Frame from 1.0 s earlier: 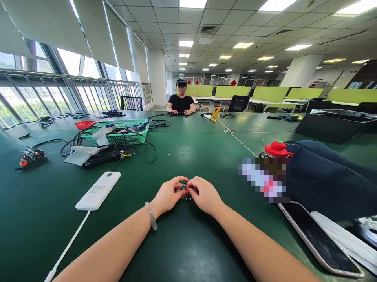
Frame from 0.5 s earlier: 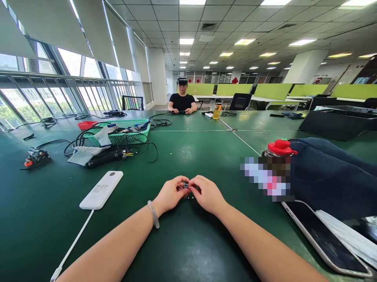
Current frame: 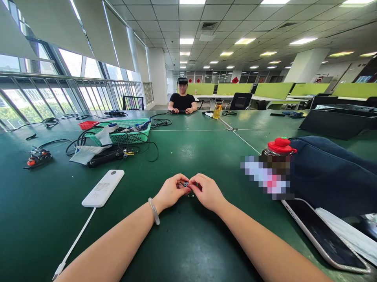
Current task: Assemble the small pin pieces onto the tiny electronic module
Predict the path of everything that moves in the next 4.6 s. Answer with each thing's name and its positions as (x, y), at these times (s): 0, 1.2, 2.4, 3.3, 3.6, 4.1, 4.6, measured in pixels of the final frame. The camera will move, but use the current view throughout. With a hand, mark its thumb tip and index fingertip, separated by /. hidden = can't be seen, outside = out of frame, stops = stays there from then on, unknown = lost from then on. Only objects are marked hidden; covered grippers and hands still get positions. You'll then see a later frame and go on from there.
right hand: (192, 185)/(190, 188) (192, 186)/(190, 190) (191, 188)/(190, 189) (197, 190)/(192, 191) (195, 191)/(193, 190) (189, 193)/(188, 192) (189, 189)/(189, 192)

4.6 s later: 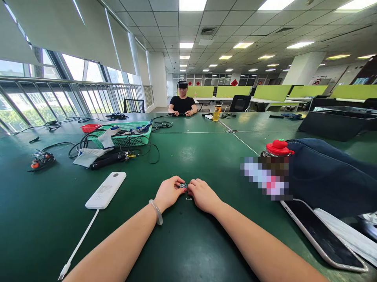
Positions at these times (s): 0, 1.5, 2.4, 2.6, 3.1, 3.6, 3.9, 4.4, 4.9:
left hand: (186, 189)/(184, 184) (190, 192)/(188, 186) (192, 195)/(191, 188) (192, 197)/(192, 190) (186, 185)/(183, 180) (186, 185)/(183, 180) (188, 185)/(186, 181) (190, 187)/(186, 184) (191, 187)/(187, 186)
right hand: (191, 190)/(191, 194) (192, 184)/(190, 187) (190, 188)/(193, 187) (190, 191)/(195, 187) (191, 198)/(190, 198) (183, 212)/(183, 214) (194, 186)/(192, 187) (193, 184)/(189, 184) (191, 185)/(188, 187)

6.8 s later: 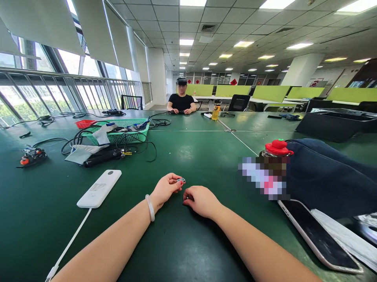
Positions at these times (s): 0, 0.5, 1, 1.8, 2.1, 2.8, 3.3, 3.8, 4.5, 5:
tiny blue electronic module: (181, 181) (182, 180) (183, 182) (185, 188) (184, 184) (173, 184) hidden hidden hidden hidden
left hand: (186, 182)/(182, 180) (186, 183)/(183, 181) (186, 184)/(183, 182) (189, 195)/(187, 189) (188, 187)/(187, 182) (174, 180)/(175, 177) (133, 173)/(135, 171) unknown
right hand: (185, 202)/(185, 201) (195, 199)/(194, 198) (194, 196)/(193, 198) (191, 186)/(189, 190) (189, 186)/(189, 184) (183, 189)/(188, 191) (191, 183)/(192, 190) (192, 184)/(192, 190) (186, 195)/(184, 191) (186, 199)/(187, 197)

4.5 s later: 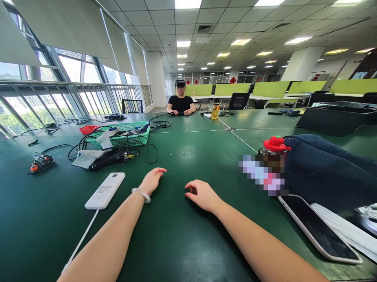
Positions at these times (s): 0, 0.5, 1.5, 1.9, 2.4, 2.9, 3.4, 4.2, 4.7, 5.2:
tiny blue electronic module: hidden hidden (178, 184) (178, 185) (178, 187) (181, 187) (182, 183) (186, 183) stops
left hand: (160, 173)/(165, 172) (190, 185)/(196, 191) (180, 175)/(184, 180) (180, 177)/(184, 183) (180, 184)/(185, 183) (181, 183)/(185, 186) (181, 182)/(186, 181) (186, 187)/(190, 180) (185, 186)/(190, 179) (184, 185)/(188, 177)
right hand: (187, 194)/(186, 191) (187, 198)/(189, 196) (187, 198)/(183, 182) (188, 198)/(182, 190) (188, 195)/(187, 197) (187, 188)/(185, 192) (187, 189)/(184, 188) (189, 185)/(190, 186) (188, 184)/(188, 186) (190, 181)/(190, 182)

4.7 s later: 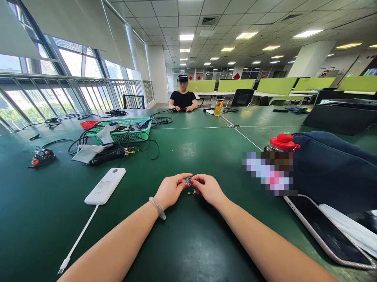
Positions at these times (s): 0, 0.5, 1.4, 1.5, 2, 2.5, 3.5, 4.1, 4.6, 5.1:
tiny blue electronic module: (188, 180) (188, 179) (189, 181) (189, 181) (188, 182) (188, 181) (181, 181) stops
right hand: (190, 181)/(190, 183) (192, 178)/(192, 179) (191, 181)/(192, 184) (191, 181)/(192, 184) (191, 182)/(191, 184) (192, 183)/(191, 187) (191, 199)/(189, 190) (192, 188)/(191, 191) (192, 188)/(191, 190) (196, 190)/(191, 191)

